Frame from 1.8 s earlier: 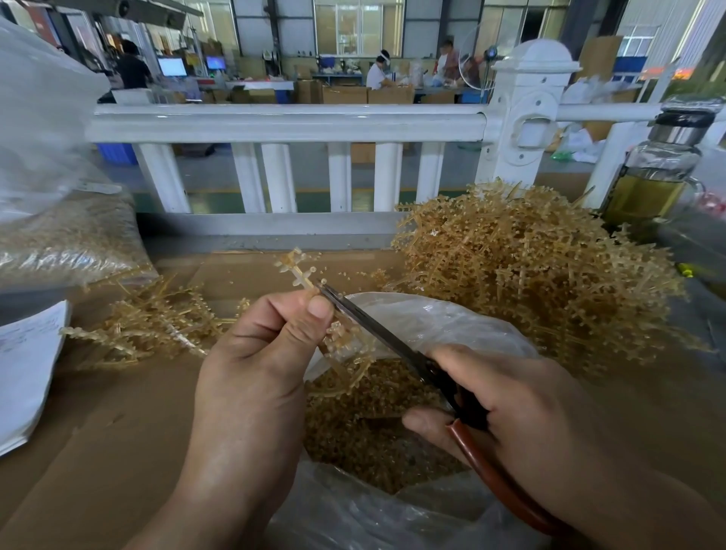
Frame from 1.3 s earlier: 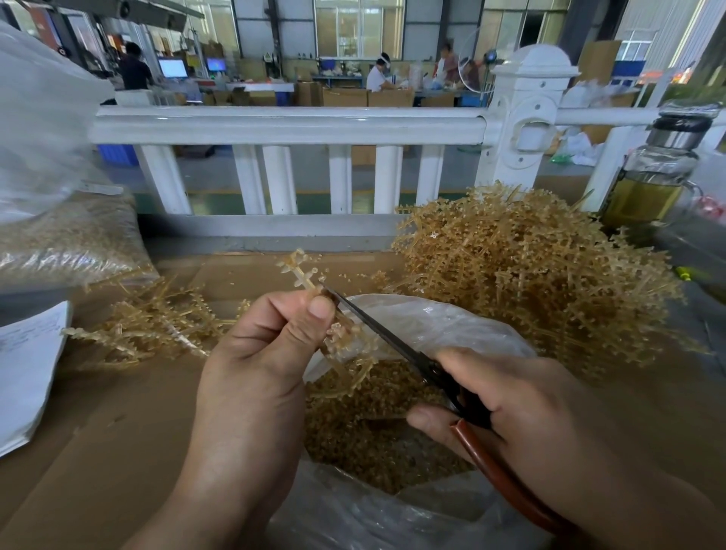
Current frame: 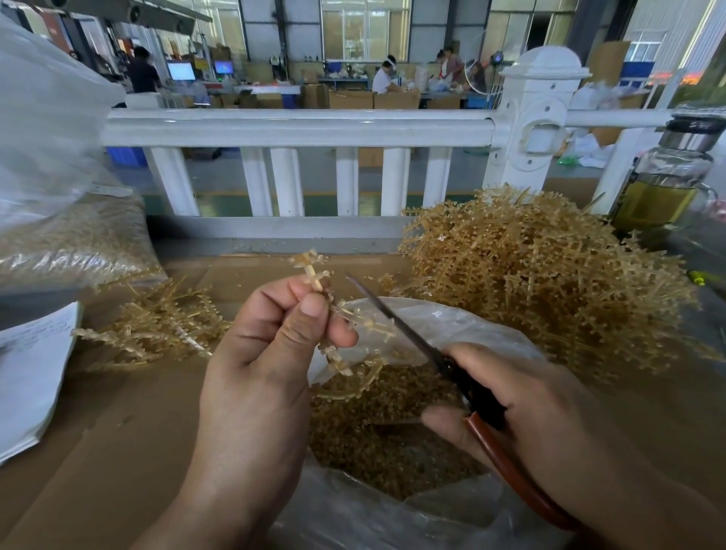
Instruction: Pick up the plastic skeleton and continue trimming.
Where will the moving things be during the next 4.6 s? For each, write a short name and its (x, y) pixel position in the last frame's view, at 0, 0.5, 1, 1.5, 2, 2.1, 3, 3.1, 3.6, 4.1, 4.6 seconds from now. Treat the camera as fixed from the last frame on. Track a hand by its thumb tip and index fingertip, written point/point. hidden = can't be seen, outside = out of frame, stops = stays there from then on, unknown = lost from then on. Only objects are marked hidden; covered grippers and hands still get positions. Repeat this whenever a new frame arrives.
scissors with red handles: (456, 374) (469, 357) (467, 357) (472, 350) (447, 387) (442, 383) (450, 382) (449, 384) (449, 384) (452, 382) (455, 385)
amber branched plastic skeleton: (340, 327) (333, 339) (333, 341) (335, 338) (331, 337) (333, 340) (344, 360) stops
left hand: (314, 299)/(328, 304) (316, 318)/(322, 295) (312, 304)/(314, 309) (328, 312)/(307, 308) (307, 298)/(327, 306) (309, 297)/(339, 305) (316, 300)/(338, 319) (314, 300)/(334, 319) (321, 300)/(338, 325) (324, 301)/(341, 325) (328, 302)/(340, 330)
right hand: (428, 409)/(434, 371) (438, 386)/(448, 353) (439, 394)/(439, 339) (442, 392)/(444, 331) (406, 433)/(401, 366) (407, 430)/(405, 374) (411, 422)/(419, 370) (408, 426)/(413, 364) (414, 430)/(414, 363) (417, 426)/(424, 373) (427, 420)/(445, 393)

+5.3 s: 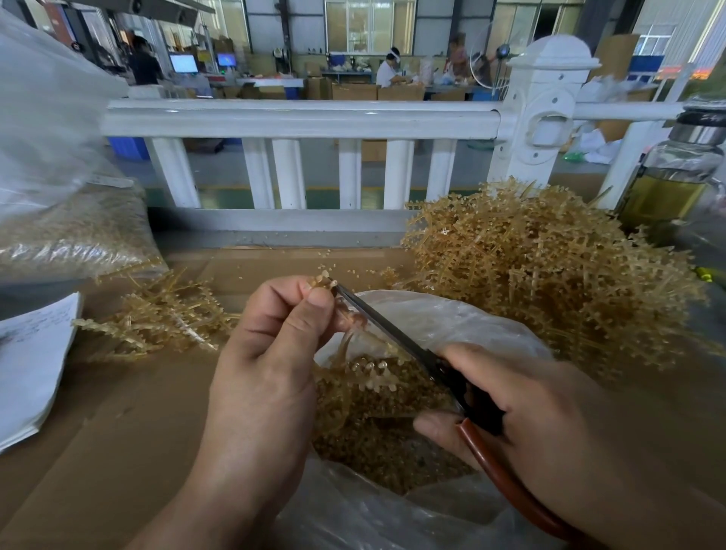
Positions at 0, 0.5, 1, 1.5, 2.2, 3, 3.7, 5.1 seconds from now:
scissors with red handles: (451, 379) (447, 382) (450, 378) (454, 383) (445, 381) (454, 381) (453, 385) (534, 326)
amber branched plastic skeleton: (346, 354) (339, 355) (346, 356) (350, 357) (348, 361) (356, 362) (356, 364) (424, 360)
left hand: (320, 295)/(333, 312) (312, 290)/(328, 309) (321, 295)/(337, 312) (324, 297)/(341, 313) (316, 294)/(335, 315) (330, 298)/(344, 322) (325, 302)/(343, 322) (398, 335)/(398, 330)
right hand: (416, 416)/(427, 378) (416, 429)/(413, 370) (415, 412)/(416, 365) (424, 416)/(435, 381) (410, 420)/(416, 374) (425, 415)/(423, 373) (424, 416)/(434, 396) (478, 343)/(489, 302)

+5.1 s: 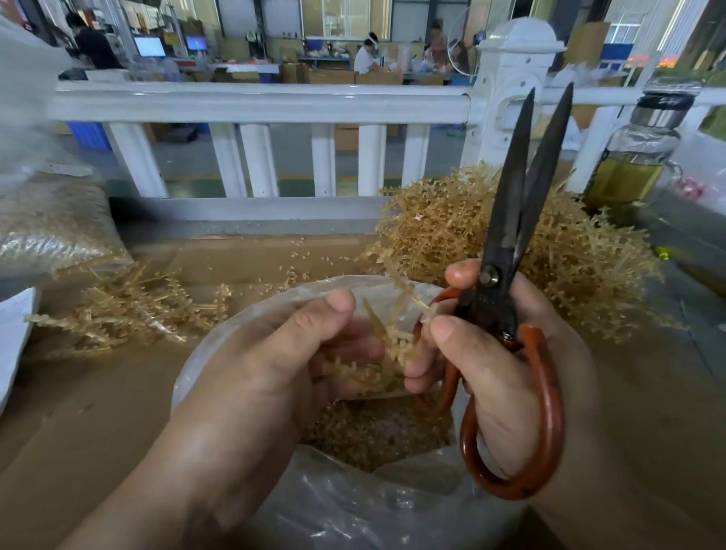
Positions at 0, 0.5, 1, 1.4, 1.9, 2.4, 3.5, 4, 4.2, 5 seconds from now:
scissors with red handles: (492, 299) (491, 299) (459, 311) (450, 322) (437, 338) (424, 356) (431, 360) stops
amber branched plastic skeleton: (388, 338) (367, 332) (340, 307) (275, 273) (255, 269) (267, 270) (257, 265) (287, 278) stops
left hand: (359, 313)/(364, 311) (385, 324)/(406, 335) (371, 350)/(345, 302) (294, 299)/(263, 253) (259, 282)/(240, 242) (267, 285)/(257, 244) (262, 283)/(250, 250) (303, 307)/(286, 258) (304, 310)/(282, 258) (291, 300)/(274, 250)
right hand: (439, 319)/(449, 278) (435, 315)/(444, 270) (407, 338)/(414, 301) unknown

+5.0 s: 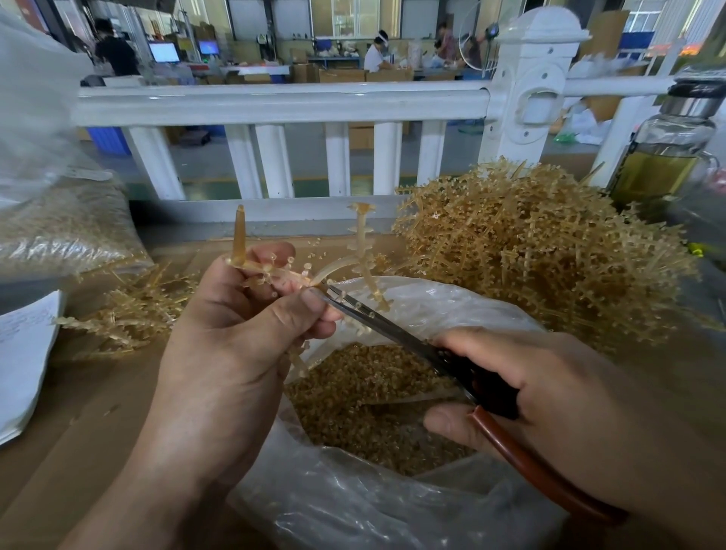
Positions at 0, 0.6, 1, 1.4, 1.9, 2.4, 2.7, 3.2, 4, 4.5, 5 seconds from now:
left hand: (314, 304)/(296, 253) (310, 299)/(292, 250) (310, 295)/(293, 249) (310, 294)/(293, 250) (308, 296)/(296, 253) (303, 297)/(288, 252) stops
right hand: (429, 423)/(428, 364) (422, 411)/(441, 375) (418, 405)/(444, 378) (419, 405)/(438, 373) (416, 404)/(427, 373) (420, 402)/(428, 367) (423, 406)/(430, 370) (421, 406)/(434, 375) (417, 410)/(426, 365) (418, 406)/(427, 370) (425, 406)/(442, 383)

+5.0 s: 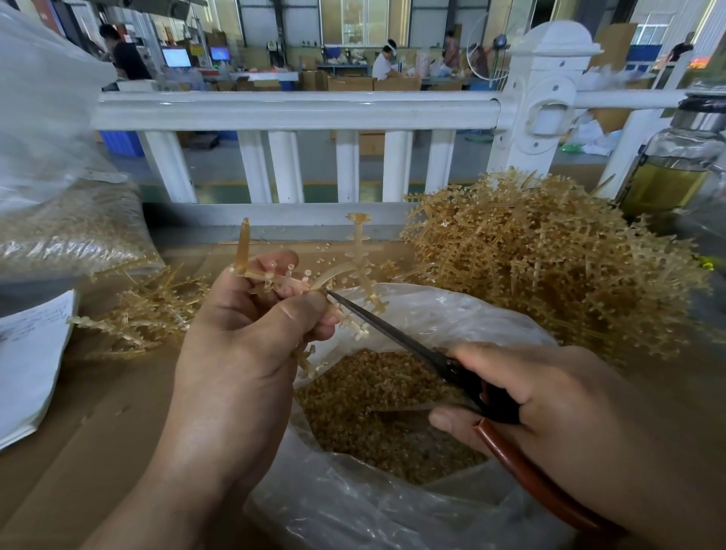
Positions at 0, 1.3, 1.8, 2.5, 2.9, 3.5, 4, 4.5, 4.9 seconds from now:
amber branched plastic skeleton: (313, 286) (320, 286) (317, 284) (315, 282) (321, 294) (343, 307) (348, 306) stops
left hand: (316, 305)/(302, 260) (321, 305)/(307, 262) (317, 295)/(307, 263) (311, 294)/(302, 266) (317, 293)/(310, 278) (331, 301)/(323, 301) (348, 306)/(323, 308) (347, 300)/(328, 310) (344, 301)/(329, 310)
right hand: (440, 414)/(454, 392) (434, 411)/(447, 389) (430, 414)/(447, 383) (441, 417)/(445, 380) (430, 420)/(435, 379) (437, 413)/(441, 362) (446, 416)/(448, 380) stops

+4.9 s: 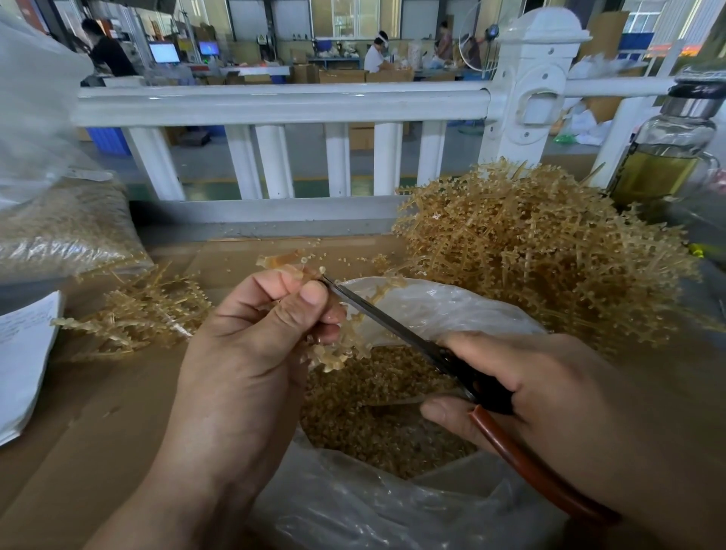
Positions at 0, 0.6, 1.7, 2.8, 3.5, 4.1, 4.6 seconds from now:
scissors with red handles: (456, 367) (456, 365) (454, 364) (450, 365) (451, 360) (451, 364) (478, 337)
amber branched plastic skeleton: (334, 302) (336, 302) (336, 301) (338, 303) (353, 313) (354, 314) (344, 307)
left hand: (330, 295)/(313, 305) (325, 293)/(316, 300) (325, 295)/(317, 301) (327, 296)/(321, 309) (333, 300)/(334, 314) (334, 302)/(335, 317) (339, 293)/(323, 305)
right hand: (429, 406)/(435, 376) (428, 400)/(448, 380) (427, 406)/(435, 372) (426, 407)/(428, 362) (428, 404)/(423, 355) (423, 397)/(433, 376) (443, 374)/(432, 331)

